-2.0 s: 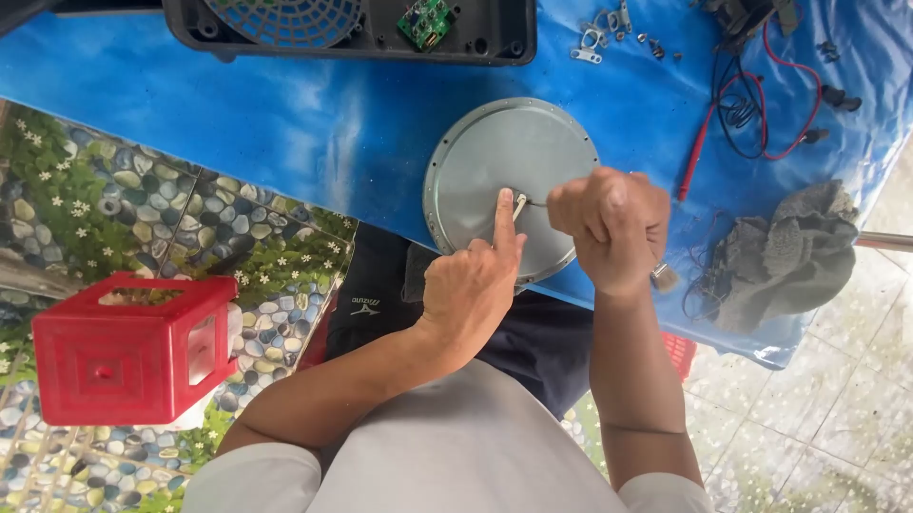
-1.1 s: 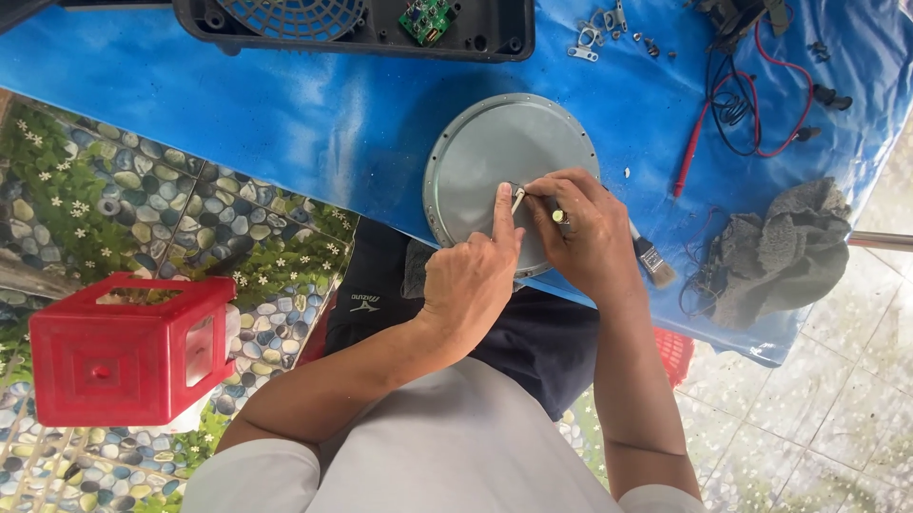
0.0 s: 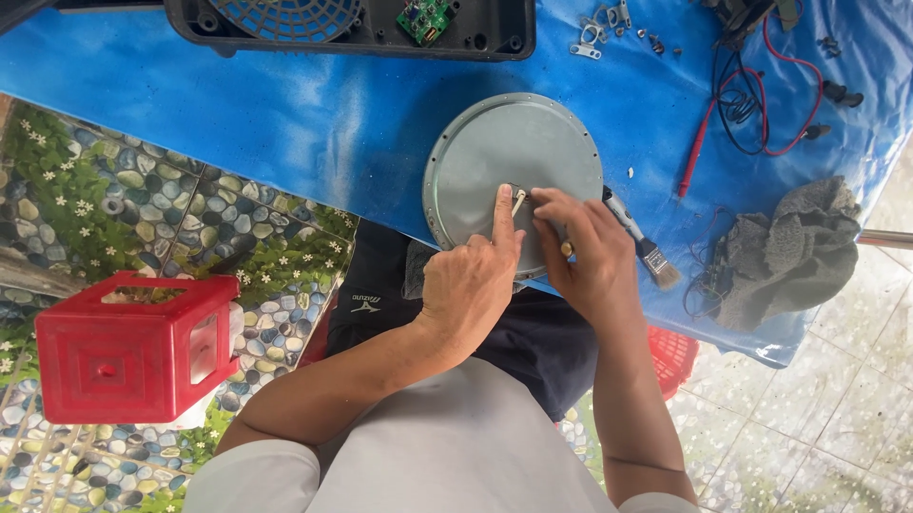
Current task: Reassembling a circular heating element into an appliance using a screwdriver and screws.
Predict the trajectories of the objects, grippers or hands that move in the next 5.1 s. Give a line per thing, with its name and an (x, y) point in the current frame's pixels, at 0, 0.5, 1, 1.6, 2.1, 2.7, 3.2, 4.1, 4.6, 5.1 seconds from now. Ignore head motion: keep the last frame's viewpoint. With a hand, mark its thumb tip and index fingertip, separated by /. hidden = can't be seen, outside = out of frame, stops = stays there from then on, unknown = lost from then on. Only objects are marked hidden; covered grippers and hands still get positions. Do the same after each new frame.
clear-handled screwdriver with brass cap: (565, 247) (548, 258) (548, 267) (556, 267) (555, 265) (568, 232) (565, 227) (569, 228) (624, 208) (619, 189)
right hand: (535, 217)/(530, 214) (543, 224)/(535, 226) (545, 230)/(536, 230) (544, 232)/(537, 232) (545, 231)/(536, 232) (545, 197)/(540, 193) (535, 193)/(531, 195) (536, 194)/(530, 197) (603, 183)/(585, 169) (638, 181)/(620, 173)

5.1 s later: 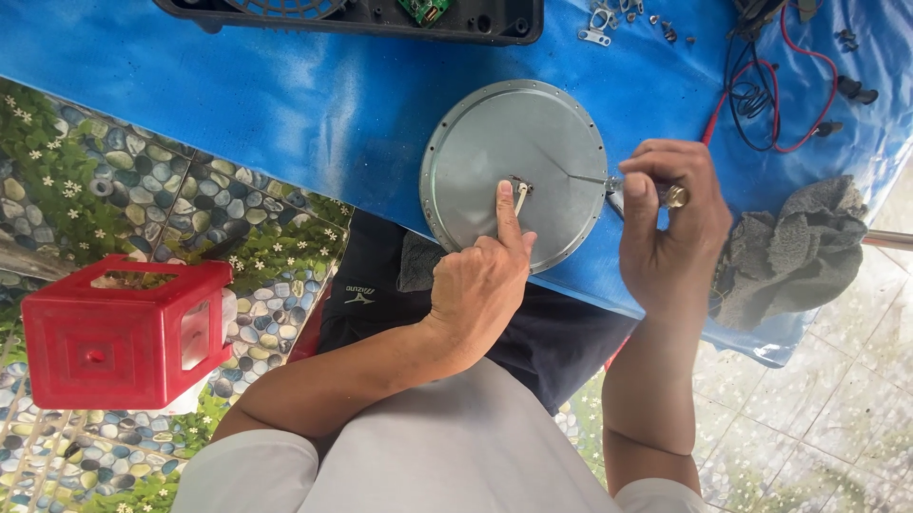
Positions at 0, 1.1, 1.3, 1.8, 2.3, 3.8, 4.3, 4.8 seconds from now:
clear-handled screwdriver with brass cap: (628, 187) (610, 196) (610, 196) (609, 189) (598, 195) (598, 192) (583, 188) (583, 189)
right hand: (649, 178)/(629, 170) (617, 182)/(627, 177) (614, 182)/(623, 180) (616, 171)/(624, 174) (574, 189)/(619, 133) (563, 171)/(598, 138) (560, 182)/(583, 134) (563, 181)/(584, 153)

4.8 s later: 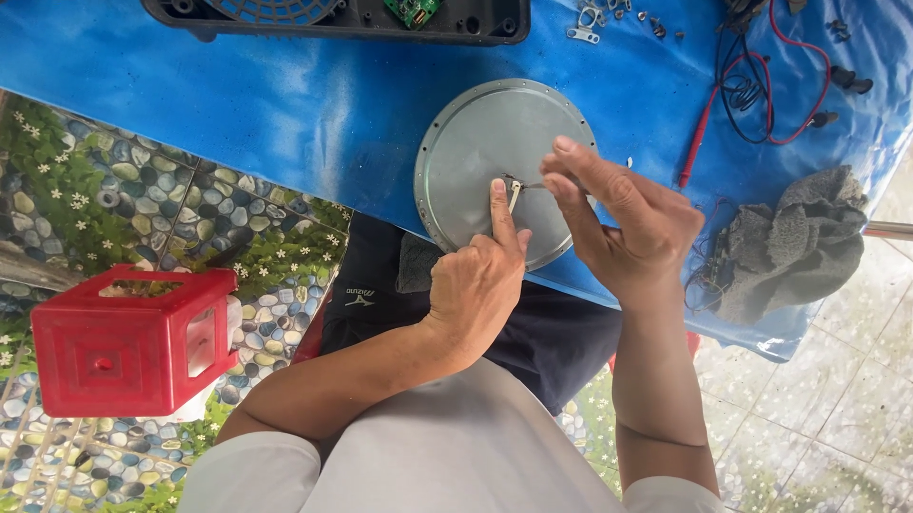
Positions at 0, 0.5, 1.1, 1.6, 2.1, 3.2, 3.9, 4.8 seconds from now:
clear-handled screwdriver with brass cap: (568, 184) (569, 184) (561, 184) (689, 229) (543, 222) (542, 213) (537, 206) (543, 214)
left hand: (525, 232)/(497, 187) (527, 232)/(499, 187) (526, 233)/(499, 187) (521, 285)/(494, 217) (487, 291)/(478, 266) (471, 234)/(479, 195) (472, 234)/(482, 192) (476, 233)/(486, 190)
right hand: (548, 176)/(566, 148) (549, 178)/(565, 139) (568, 171)/(576, 148) (680, 211)/(706, 179) (507, 204)/(520, 184) (519, 192)/(514, 187) (523, 188)/(513, 183) (528, 191)/(518, 190)

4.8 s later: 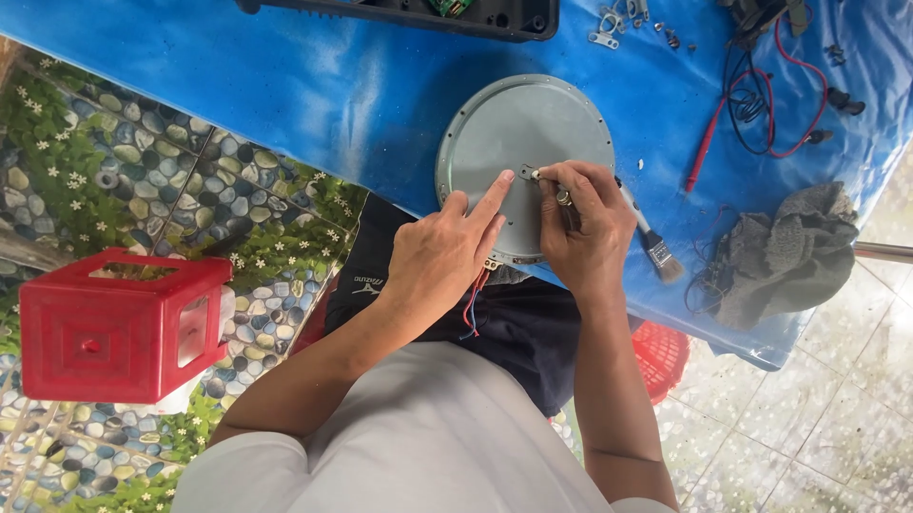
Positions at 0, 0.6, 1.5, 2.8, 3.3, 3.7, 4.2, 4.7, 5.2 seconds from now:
clear-handled screwdriver with brass cap: (565, 201) (568, 201) (579, 225) (573, 185) (575, 185) (578, 183) (578, 193) stops
white sensor wire with metal tab: (536, 174) (536, 174) (544, 186) (536, 196) stops
left hand: (497, 218)/(509, 177) (494, 218)/(508, 175) (493, 222)/(517, 174) (533, 238)/(534, 187) (516, 246)/(522, 193) (518, 240)/(521, 190) (508, 243)/(519, 181) stops
right hand: (551, 179)/(542, 176) (551, 174)/(544, 171) (551, 202)/(552, 180) (539, 174)/(533, 165) stops

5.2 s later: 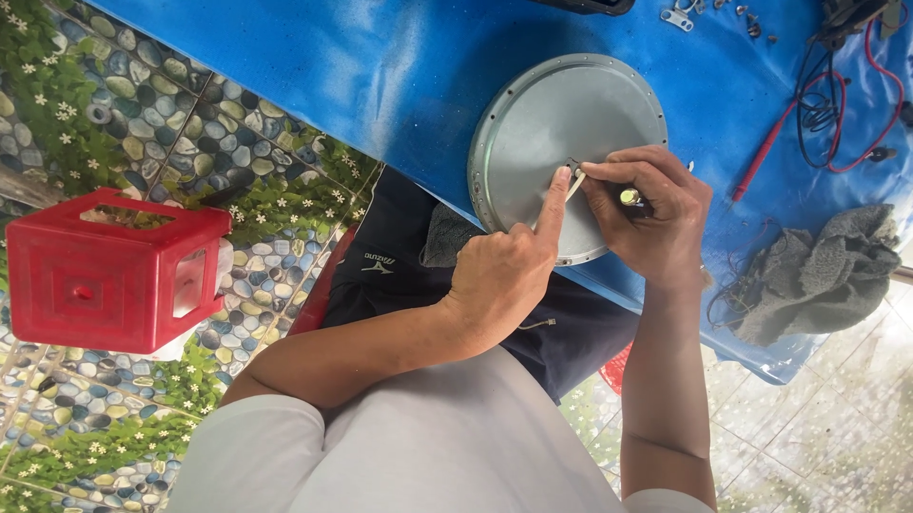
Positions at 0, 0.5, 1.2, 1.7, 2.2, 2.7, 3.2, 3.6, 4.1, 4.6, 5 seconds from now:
left hand: (534, 246)/(562, 177) (536, 248)/(563, 177) (534, 244)/(562, 177) (530, 252)/(565, 182) (535, 246)/(566, 179) (552, 231)/(568, 178) (561, 226)/(568, 174) (565, 233)/(568, 176) (566, 239)/(568, 176) (557, 238)/(557, 208) (561, 252)/(522, 252)

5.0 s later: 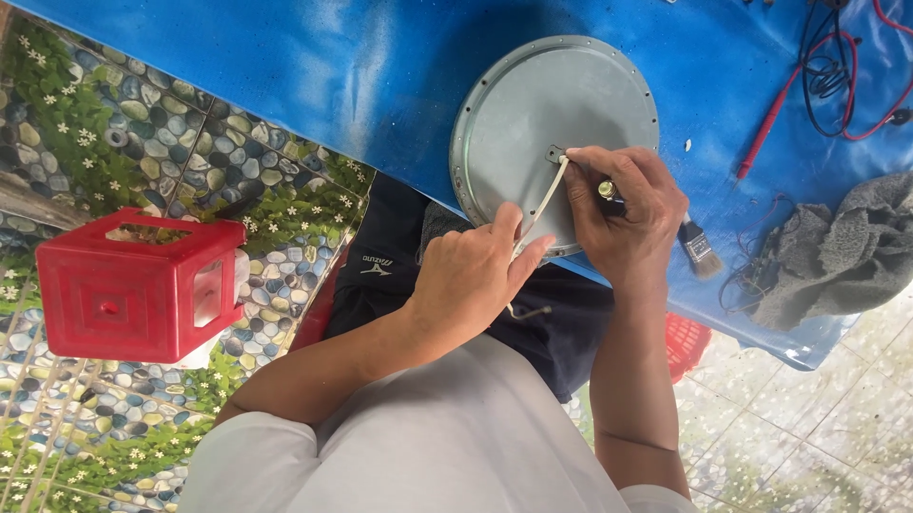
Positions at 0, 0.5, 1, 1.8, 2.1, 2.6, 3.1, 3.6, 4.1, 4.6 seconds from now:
left hand: (546, 244)/(509, 246) (544, 218)/(523, 222) (558, 204)/(539, 219) (557, 219)/(555, 218) (550, 211)/(548, 213) (553, 206)/(549, 211) (550, 213)/(547, 216) (552, 210)/(548, 213) (566, 216)/(536, 178) (561, 219)/(555, 157)
right hand: (573, 158)/(569, 153) (573, 159)/(571, 154) (570, 158)/(573, 157) (568, 159)/(566, 144) (561, 156)/(566, 155) (554, 156)/(575, 161) (559, 162)/(576, 151) (559, 164)/(573, 151) (566, 156)/(568, 150) (571, 162)/(569, 154)

